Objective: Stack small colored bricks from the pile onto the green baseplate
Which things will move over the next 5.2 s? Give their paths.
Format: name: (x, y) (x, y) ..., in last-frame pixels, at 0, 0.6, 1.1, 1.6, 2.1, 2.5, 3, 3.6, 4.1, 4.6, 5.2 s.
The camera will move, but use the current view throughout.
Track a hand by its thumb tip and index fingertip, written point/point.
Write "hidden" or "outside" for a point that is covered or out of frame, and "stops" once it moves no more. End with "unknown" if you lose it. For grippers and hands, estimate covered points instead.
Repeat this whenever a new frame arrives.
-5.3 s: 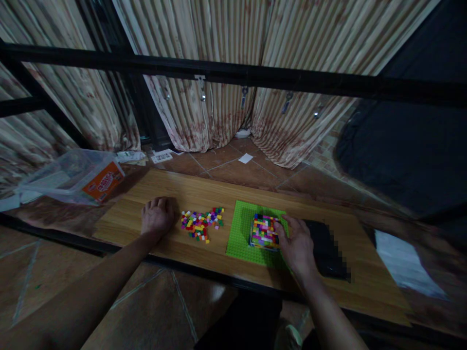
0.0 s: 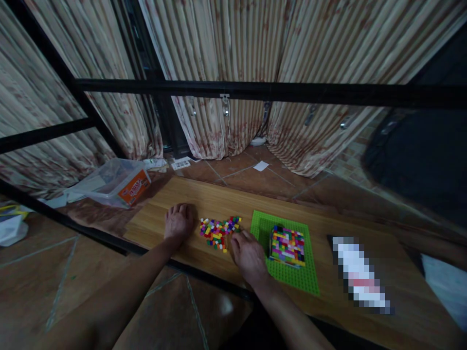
small toy brick: hidden hidden hidden hidden hidden hidden hidden hidden (227, 248) (265, 242) (307, 240)
right hand: (234, 239)/(231, 244) (302, 245)/(297, 242) (302, 245)/(298, 243) (297, 242)/(297, 239) (297, 243)/(298, 239) (311, 239)/(312, 235) (263, 261)/(257, 264) (222, 249)/(224, 245) (228, 251)/(227, 255) (269, 247)/(258, 245) (313, 244)/(303, 238)

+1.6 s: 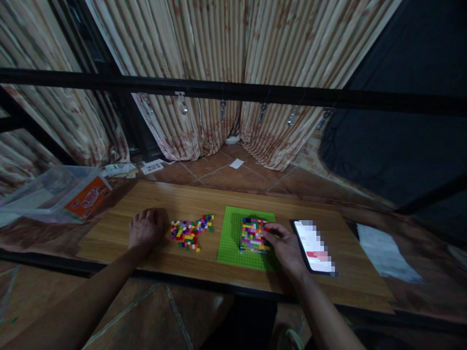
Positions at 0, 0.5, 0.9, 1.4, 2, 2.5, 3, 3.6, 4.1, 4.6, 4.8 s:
small toy brick: hidden hidden hidden hidden hidden (198, 249) (232, 236) (270, 227) (264, 231) (268, 228) (270, 229)
right hand: (262, 231)/(264, 228) (262, 232)/(264, 228) (273, 227)/(275, 223) (231, 254)/(225, 258) (195, 250)/(197, 246) (200, 251)/(199, 255) (235, 240)/(226, 239) (274, 230)/(267, 227) (269, 232)/(261, 231) (270, 231)/(267, 226) (270, 229)/(269, 225)

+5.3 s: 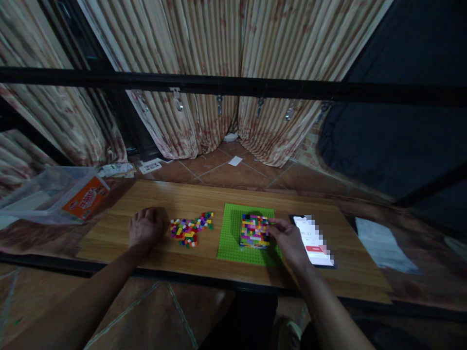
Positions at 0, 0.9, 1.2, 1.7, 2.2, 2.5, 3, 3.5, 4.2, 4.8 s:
small toy brick: hidden hidden hidden hidden (206, 235) (213, 243) (227, 247) (228, 246) (229, 245) (268, 225)
right hand: (265, 225)/(267, 221) (267, 222)/(266, 219) (229, 243)/(222, 243) (211, 232)/(209, 225) (208, 237)/(205, 242) (215, 248)/(209, 249) (231, 250)/(224, 256) (231, 251)/(226, 257) (232, 249)/(228, 256) (271, 225)/(266, 225)

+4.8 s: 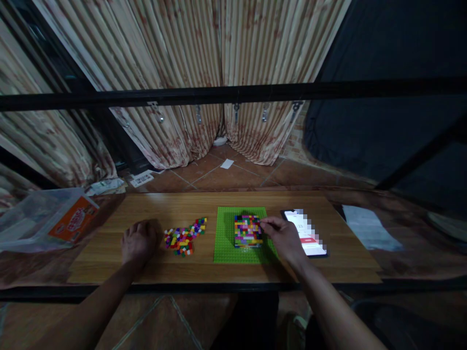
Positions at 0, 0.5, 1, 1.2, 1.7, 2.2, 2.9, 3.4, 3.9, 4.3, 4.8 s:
pile of small colored bricks: (183, 237) (183, 237) (183, 237) (183, 237) (187, 235) (198, 231) (201, 239) stops
left hand: (152, 228)/(148, 223) (152, 228)/(148, 224) (152, 229)/(149, 224) (151, 228)/(149, 224) (185, 238)/(174, 225) (210, 233)/(197, 218) (198, 222)/(204, 215) (206, 222)/(208, 222) (215, 221)/(216, 223) (230, 230)/(234, 230) (234, 229)/(237, 229)
right hand: (262, 224)/(258, 224) (259, 225)/(258, 225) (256, 225)/(260, 226) (257, 226)/(259, 227) (272, 225)/(274, 226) (273, 226)/(274, 227) (277, 227)/(276, 228) (281, 229)/(279, 230) (291, 232)/(288, 234) stops

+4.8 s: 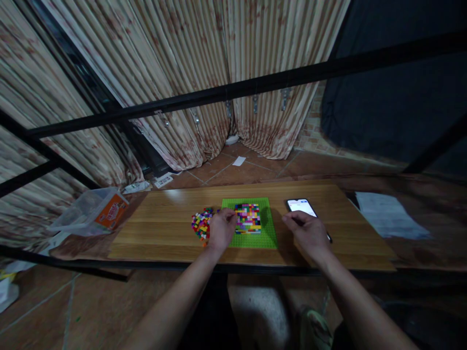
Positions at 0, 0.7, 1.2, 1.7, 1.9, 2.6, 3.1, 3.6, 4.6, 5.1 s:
small toy brick: hidden hidden hidden hidden hidden (213, 238) (237, 218) (239, 212) stops
left hand: (234, 217)/(237, 217) (236, 217)/(237, 217) (226, 228)/(227, 224) (201, 248)/(204, 241) (206, 247)/(209, 240) (215, 243)/(219, 239) (234, 221)/(241, 215) (237, 218)/(243, 207) (239, 214)/(235, 203) (242, 215)/(239, 207)
right hand: (283, 216)/(283, 221) (280, 219)/(280, 223) (281, 220)/(281, 224) (277, 234)/(277, 238) stops

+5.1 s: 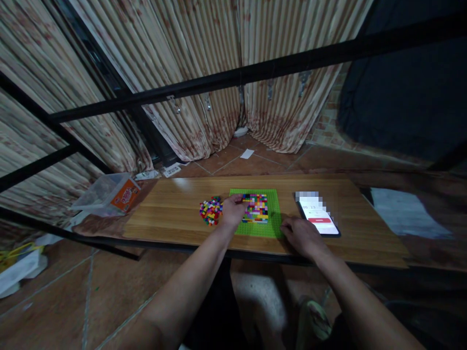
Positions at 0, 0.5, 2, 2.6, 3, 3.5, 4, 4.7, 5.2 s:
small toy brick: hidden hidden hidden hidden hidden (224, 208) (247, 201) (248, 204) (248, 204)
left hand: (248, 204)/(246, 196) (246, 202)/(244, 197) (243, 229)/(242, 213) (223, 219)/(224, 211) (219, 215)/(224, 213) (225, 212)/(230, 210) (247, 206)/(251, 207) (243, 211)/(253, 205) (241, 212)/(250, 204)

